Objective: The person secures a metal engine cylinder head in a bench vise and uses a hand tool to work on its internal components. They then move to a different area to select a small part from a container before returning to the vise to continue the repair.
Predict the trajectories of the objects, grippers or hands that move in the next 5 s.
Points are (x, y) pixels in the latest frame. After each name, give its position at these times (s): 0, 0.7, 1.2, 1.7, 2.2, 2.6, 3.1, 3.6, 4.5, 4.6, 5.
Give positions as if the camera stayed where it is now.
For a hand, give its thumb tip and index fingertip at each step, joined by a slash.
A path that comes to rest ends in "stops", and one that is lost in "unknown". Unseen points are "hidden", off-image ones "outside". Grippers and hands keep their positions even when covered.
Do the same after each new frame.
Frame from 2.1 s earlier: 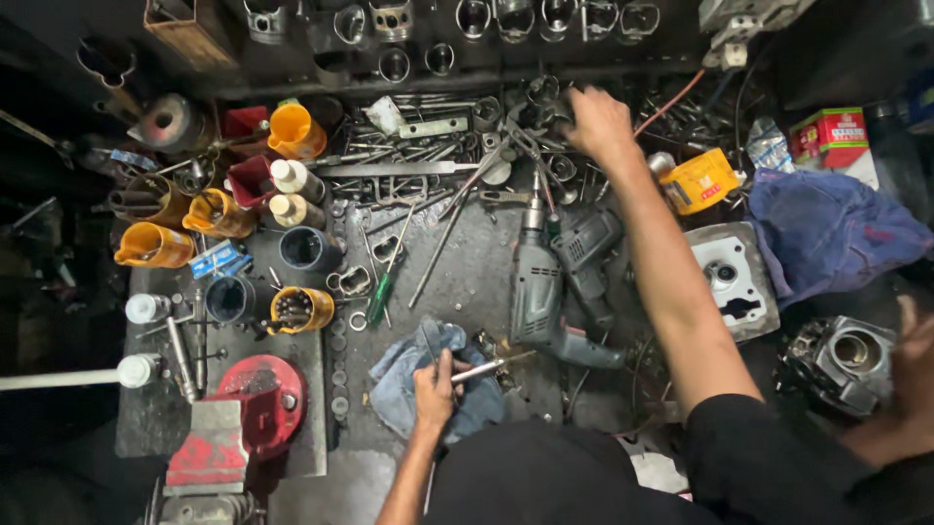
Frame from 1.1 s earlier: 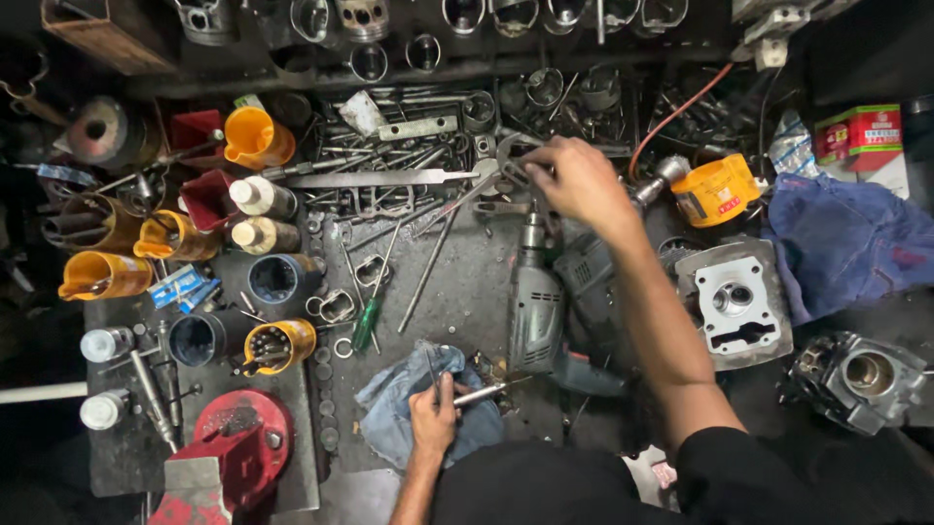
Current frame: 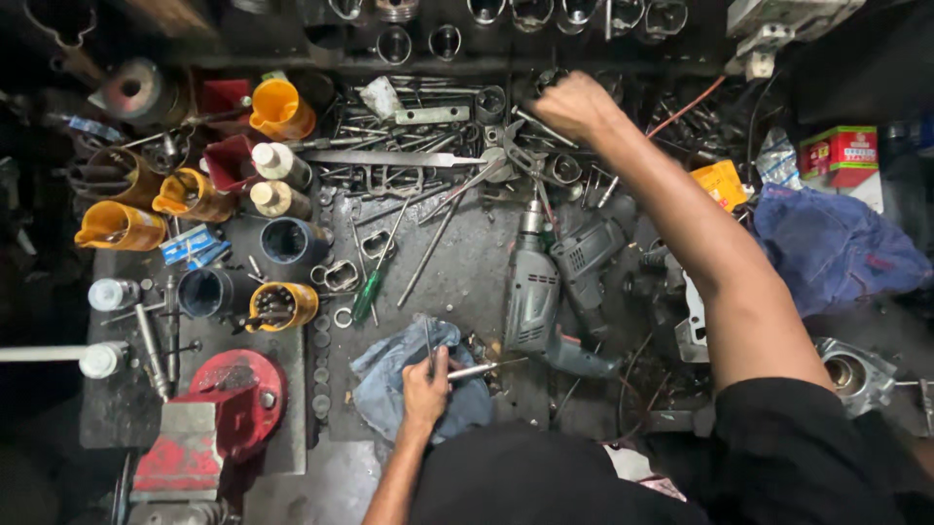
worn metal piston: (550, 82) (555, 93) (558, 101) (559, 92) (544, 98) (505, 69) (508, 28) stops
right hand: (551, 110)/(553, 110) (545, 93)/(525, 68) (572, 105)/(586, 94) (566, 111)/(572, 96) (547, 107)/(553, 91) (494, 75)/(498, 64) (561, 76)/(556, 63) (568, 111)/(539, 95) (559, 86)/(542, 54) (559, 81)/(546, 56) (546, 105)/(538, 92)

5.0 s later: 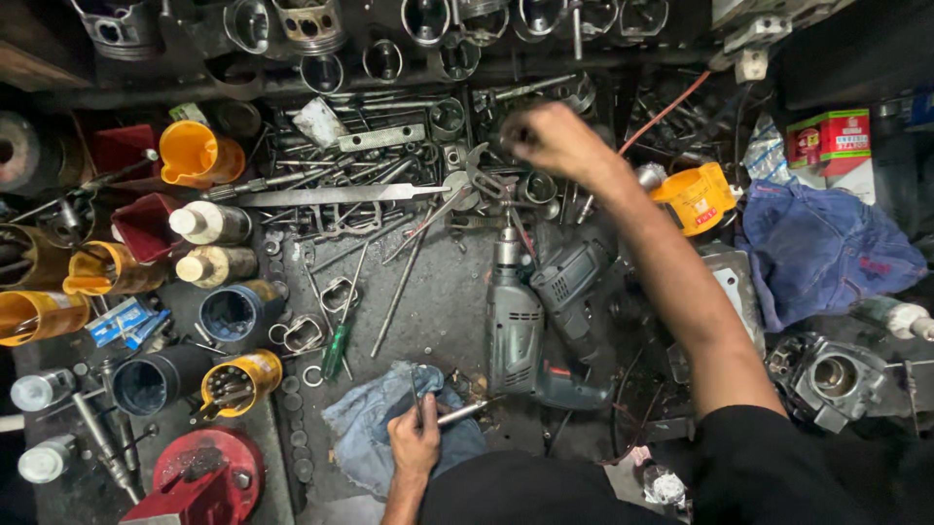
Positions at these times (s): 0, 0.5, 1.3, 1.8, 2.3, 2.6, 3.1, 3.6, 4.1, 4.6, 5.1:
steel punch with a thin tip: (467, 411) (468, 411) (468, 413) (470, 414) (466, 411) (458, 411) (439, 464) outside outside outside outside
dark metal piston: (575, 95) (551, 93) (575, 140) (587, 129) (577, 130) (577, 130) hidden hidden hidden hidden hidden
left hand: (430, 398)/(439, 409) (433, 399)/(441, 409) (436, 398)/(444, 410) (436, 397)/(443, 410) (432, 398)/(441, 410) (422, 393)/(439, 409) (388, 441)/(416, 455) outside outside outside outside
right hand: (513, 147)/(504, 133) (531, 135)/(524, 124) (555, 175)/(548, 149) (564, 158)/(569, 129) (611, 256)/(606, 243) (562, 373)/(549, 352) (487, 462)/(491, 447) outside outside outside outside

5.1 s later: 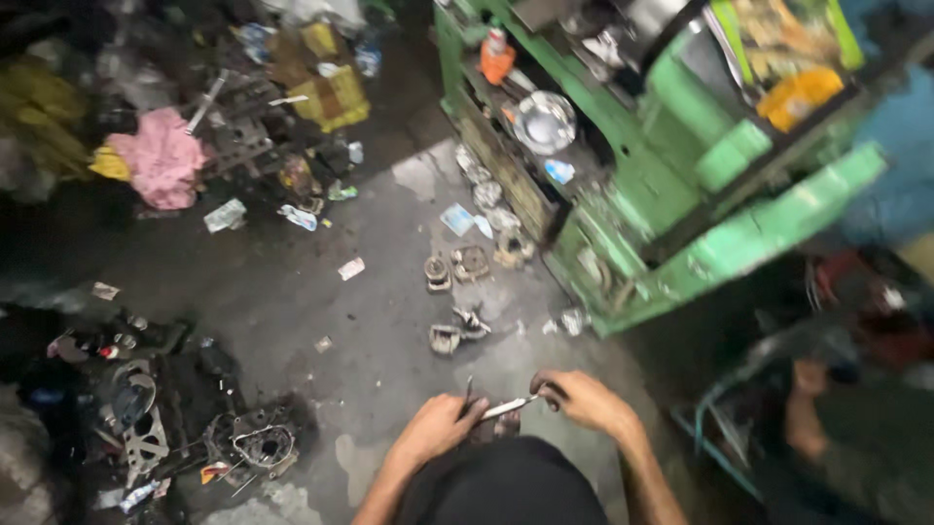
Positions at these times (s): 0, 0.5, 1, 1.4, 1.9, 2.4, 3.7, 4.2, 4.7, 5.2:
steel punch with a thin tip: (506, 407) (493, 389) (393, 362) (306, 352) (369, 401) hidden hidden hidden outside outside
left hand: (486, 404)/(475, 419) (472, 385)/(468, 405) (383, 380)/(401, 400) (304, 379)/(303, 385) (378, 432)/(374, 432) outside (423, 432)/(423, 433) (388, 446)/(399, 438) outside outside
right hand: (540, 392)/(537, 391) (510, 371)/(523, 374) (478, 282)/(471, 264) (461, 299)/(470, 292) (470, 342)/(468, 340) (385, 303)/(384, 295) (544, 366)/(550, 352) (495, 424)/(484, 399) outside outside

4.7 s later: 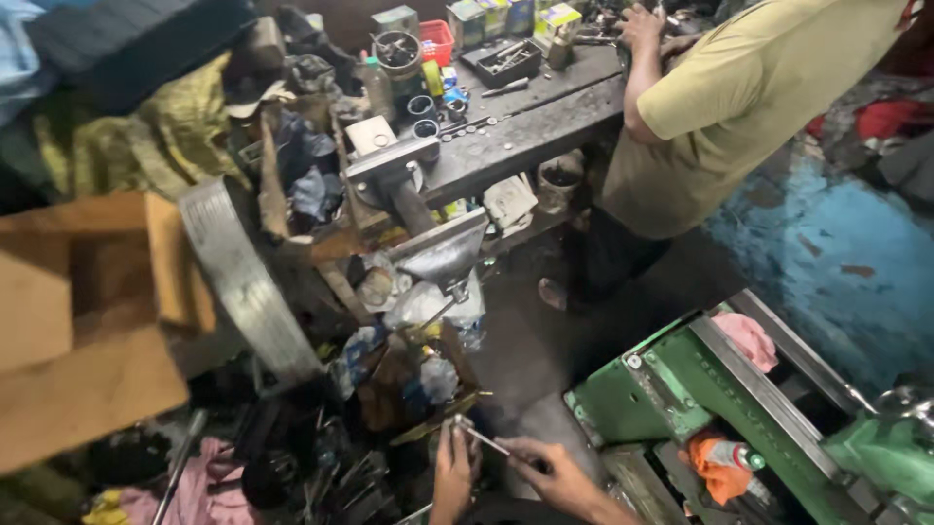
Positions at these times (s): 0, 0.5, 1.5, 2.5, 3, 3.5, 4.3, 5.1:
steel punch with a thin tip: (479, 435) (475, 455) (296, 522) outside outside outside outside outside
left hand: (460, 429)/(473, 427) (452, 443)/(460, 443) (272, 513)/outside outside outside outside outside outside
right hand: (513, 463)/(502, 440) (511, 488)/(505, 472) outside outside outside/(359, 509) (420, 489)/(437, 474) (365, 505)/(374, 493) (373, 506)/(382, 481)

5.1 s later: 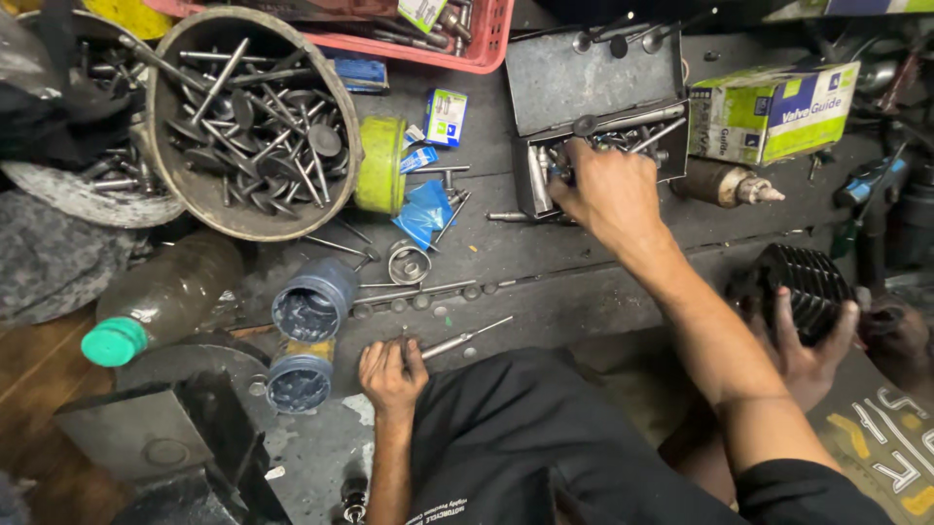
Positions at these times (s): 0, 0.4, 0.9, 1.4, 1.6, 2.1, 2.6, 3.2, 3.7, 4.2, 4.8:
steel punch with a thin tip: (457, 340) (459, 346) (466, 340) (468, 335) (471, 335) (468, 335) (477, 325) (473, 330) (490, 318) (474, 307) (318, 223)
small blue ring-shaped part: (570, 156) (570, 156) (570, 156) (570, 156) (614, 164) (772, 196) hidden hidden hidden hidden (625, 152)
left hand: (409, 338)/(406, 343) (413, 340)/(408, 347) (420, 334)/(415, 344) (422, 328)/(418, 334) (425, 326)/(421, 334) (422, 322)/(415, 334) (429, 319)/(425, 329) (428, 324)/(421, 340) (443, 311)/(434, 324) (428, 301)/(421, 312) (312, 284)/(321, 235)
right hand: (558, 184)/(571, 156) (627, 181)/(632, 170) (590, 178)/(595, 177) (592, 169)/(603, 158) (592, 176)/(587, 149) (737, 200)/(740, 193) (678, 171)/(679, 153) (648, 121)/(654, 106) (680, 121)/(683, 101) (661, 136)/(657, 124) (596, 173)/(580, 148)

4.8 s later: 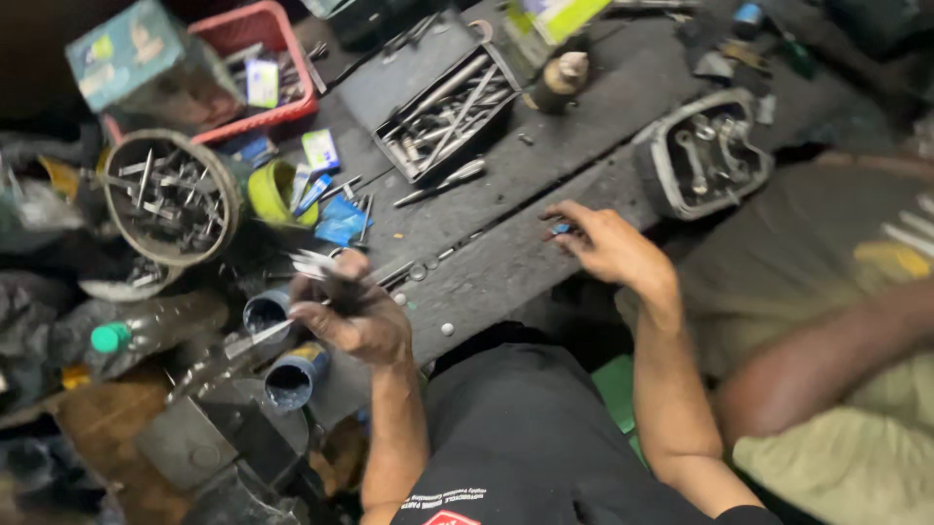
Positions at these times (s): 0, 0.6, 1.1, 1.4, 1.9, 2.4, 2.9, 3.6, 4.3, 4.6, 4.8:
steel punch with a thin tip: (314, 267) (707, 193) (782, 314) (703, 254) (663, 244) (463, 229) (384, 210) (282, 332) (146, 441) (124, 508) outside
small blue ring-shaped part: (560, 227) (737, 328) (649, 332) (598, 271) (614, 248) (421, 219) (326, 209) (252, 319) (95, 452) outside outside
left hand: (301, 313)/(315, 276) (679, 195)/(705, 155) (793, 297)/(812, 309) (733, 240)/(737, 259) (702, 263)/(701, 242) (481, 259)/(517, 250) (404, 231)/(413, 210) (291, 355)/(320, 335) (174, 457)/(198, 429) (158, 516)/(186, 486) outside
right hand: (562, 244)/(549, 223) (723, 343)/(736, 313) (627, 342)/(648, 323) (572, 262)/(602, 263) (633, 231)/(609, 258) (428, 203)/(413, 224) (321, 190)/(316, 207) (245, 333)/(254, 304) (96, 442)/(112, 454) (64, 517)/outside outside

